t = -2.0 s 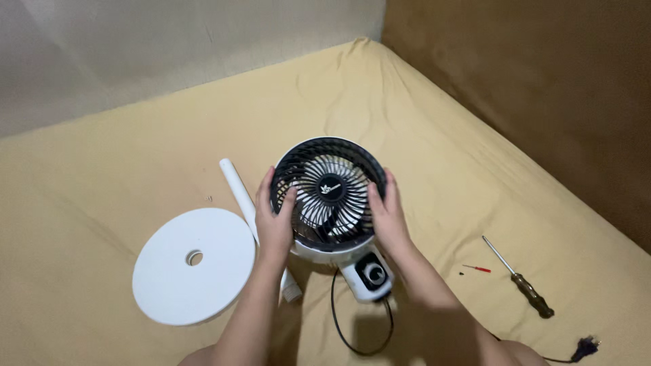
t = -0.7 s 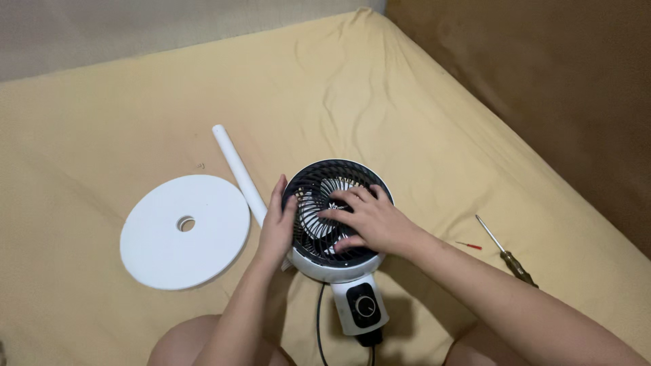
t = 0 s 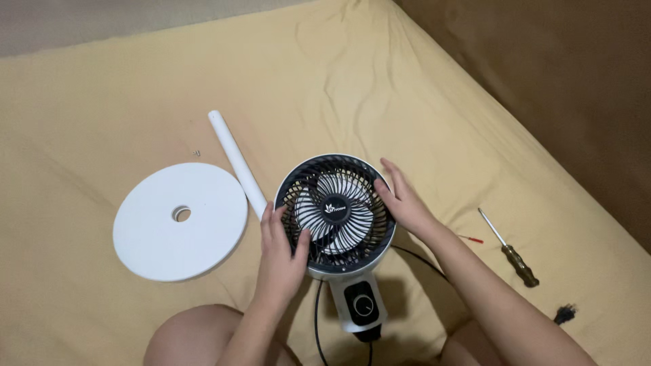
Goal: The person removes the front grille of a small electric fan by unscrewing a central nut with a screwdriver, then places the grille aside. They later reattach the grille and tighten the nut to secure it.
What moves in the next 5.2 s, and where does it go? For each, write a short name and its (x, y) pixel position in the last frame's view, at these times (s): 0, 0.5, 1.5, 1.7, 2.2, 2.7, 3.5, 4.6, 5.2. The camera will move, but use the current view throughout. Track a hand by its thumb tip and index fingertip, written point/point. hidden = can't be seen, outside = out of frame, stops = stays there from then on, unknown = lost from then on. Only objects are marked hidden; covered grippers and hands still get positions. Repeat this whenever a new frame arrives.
black round fan grille: (335, 211) (331, 208) (328, 192) (334, 198) (337, 203) (333, 202) (338, 207) (343, 209) (337, 206)
left hand: (310, 231)/(282, 206) (304, 236)/(285, 204) (280, 177)/(275, 174) (279, 195)/(278, 194) (277, 208)/(274, 200) (277, 206)/(276, 197) (289, 206)/(286, 195) (285, 200)/(289, 188) (287, 204)/(287, 180)
right hand: (370, 185)/(382, 161) (371, 172)/(369, 162) (373, 174)/(373, 153) (370, 176)/(370, 154) (378, 163)/(375, 157) (374, 164)/(372, 160) (374, 168)/(373, 163) (374, 169)/(376, 167) (333, 219)/(325, 186)

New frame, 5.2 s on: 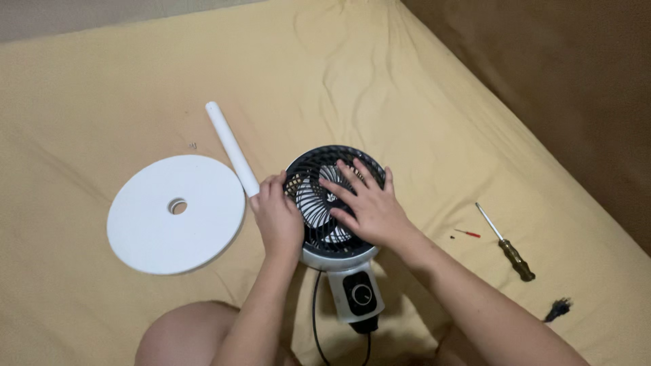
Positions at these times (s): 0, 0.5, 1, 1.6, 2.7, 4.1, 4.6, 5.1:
black round fan grille: (335, 199) (334, 201) (337, 199) (340, 209) (407, 182) (403, 184) (425, 210) (395, 210)
left hand: (284, 198)/(284, 173) (330, 201)/(284, 166) (325, 197)/(282, 161) (279, 200)/(275, 180) (292, 222)/(279, 195) (301, 231)/(282, 195) stops
right hand: (331, 212)/(323, 179) (327, 217)/(321, 184) (354, 181)/(359, 153) (377, 175)/(382, 165) (410, 155)/(396, 159) (404, 143)/(390, 147) (409, 140)/(396, 144) (398, 143)/(382, 152)

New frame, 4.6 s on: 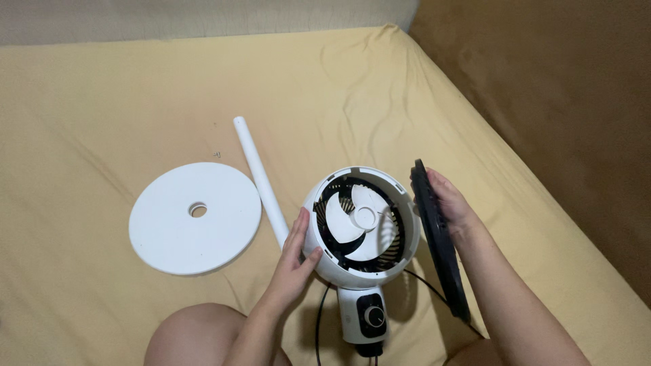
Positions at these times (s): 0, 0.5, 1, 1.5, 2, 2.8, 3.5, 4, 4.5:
black round fan grille: (439, 239) (410, 236) (388, 221) (410, 226) (420, 248) (450, 277) (447, 273) (413, 221) (403, 212)
left hand: (321, 247)/(305, 211) (321, 246)/(307, 210) (324, 247)/(305, 208) (324, 251)/(306, 211) (328, 258)/(311, 217) (328, 258)/(310, 218) (326, 255)/(309, 216) (317, 246)/(305, 213) (320, 245)/(307, 210)
right hand: (429, 172)/(416, 174) (418, 174)/(402, 180) (406, 167)/(394, 173) (413, 165)/(398, 170) (480, 276)/(485, 245) (541, 320)/(538, 282) (531, 312)/(529, 277) (433, 163)/(418, 176) (411, 162)/(403, 181)

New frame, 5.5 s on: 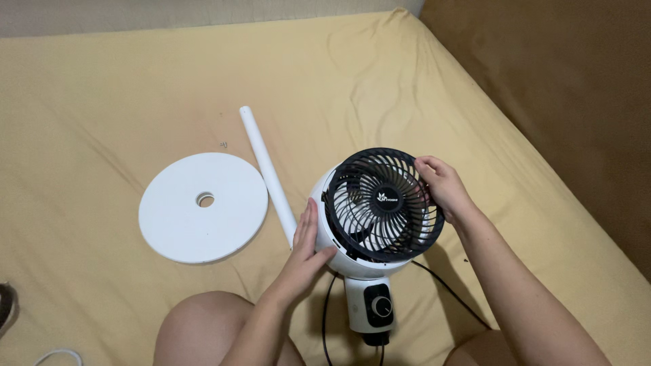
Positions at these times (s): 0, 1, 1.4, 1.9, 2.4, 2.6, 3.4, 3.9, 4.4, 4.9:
black round fan grille: (387, 203) (379, 205) (374, 209) (372, 211) (367, 210) (366, 210) (363, 210) (364, 210) (365, 216) (369, 212)
left hand: (335, 249)/(311, 201) (347, 252)/(309, 202) (343, 244)/(306, 202) (343, 243)/(308, 201) (338, 246)/(305, 203) (339, 246)/(306, 205) (358, 205)/(333, 165) (346, 218)/(310, 185) (346, 216)/(312, 181) (373, 267)/(375, 212)
right hand: (419, 163)/(410, 168) (399, 160)/(396, 162) (394, 163)/(396, 160) (393, 170)/(392, 161) (382, 174)/(368, 155) (371, 176)/(364, 155) (358, 188)/(354, 157) (380, 223)/(382, 187) (388, 223)/(387, 208) (407, 223)/(406, 209)

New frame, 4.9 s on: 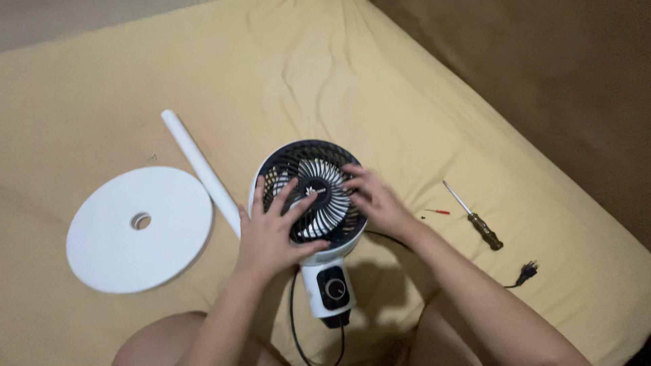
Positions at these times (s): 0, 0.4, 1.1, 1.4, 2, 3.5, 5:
black round fan grille: (312, 194) (313, 192) (311, 196) (310, 197) (310, 181) (307, 185) (308, 186)
tiny black screw: (423, 217) (396, 221) (338, 229) (321, 250) (326, 232) (326, 237) hidden
left hand: (324, 249)/(316, 194) (325, 241)/(314, 192) (316, 244)/(314, 215) (309, 240)/(314, 217) (314, 252)/(316, 200) (312, 255)/(312, 205) (313, 255)/(313, 208)
right hand: (355, 196)/(351, 182) (426, 223)/(425, 216) (351, 228)/(347, 224) (329, 251)/(325, 246) (334, 233)/(330, 228) (340, 235)/(330, 230) (475, 215)/(474, 213)

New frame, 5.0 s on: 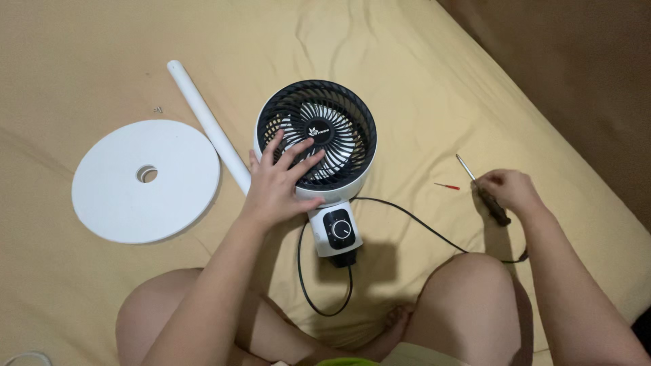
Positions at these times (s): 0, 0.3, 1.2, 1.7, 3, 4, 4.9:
small red screwdriver: (449, 186) (446, 187) (346, 167) (337, 174) (334, 178) (330, 184) (330, 176)
left hand: (318, 205)/(321, 156) (319, 205)/(322, 156) (318, 207)/(323, 155) (318, 207)/(323, 155) (318, 209)/(324, 156) (330, 201)/(318, 182) (335, 187)/(333, 182)
right hand: (481, 184)/(480, 183) (447, 191)/(448, 186) (356, 165)/(351, 160) (345, 172)/(339, 166) (341, 178)/(337, 172) (333, 184)/(342, 179) (342, 188)/(332, 176)

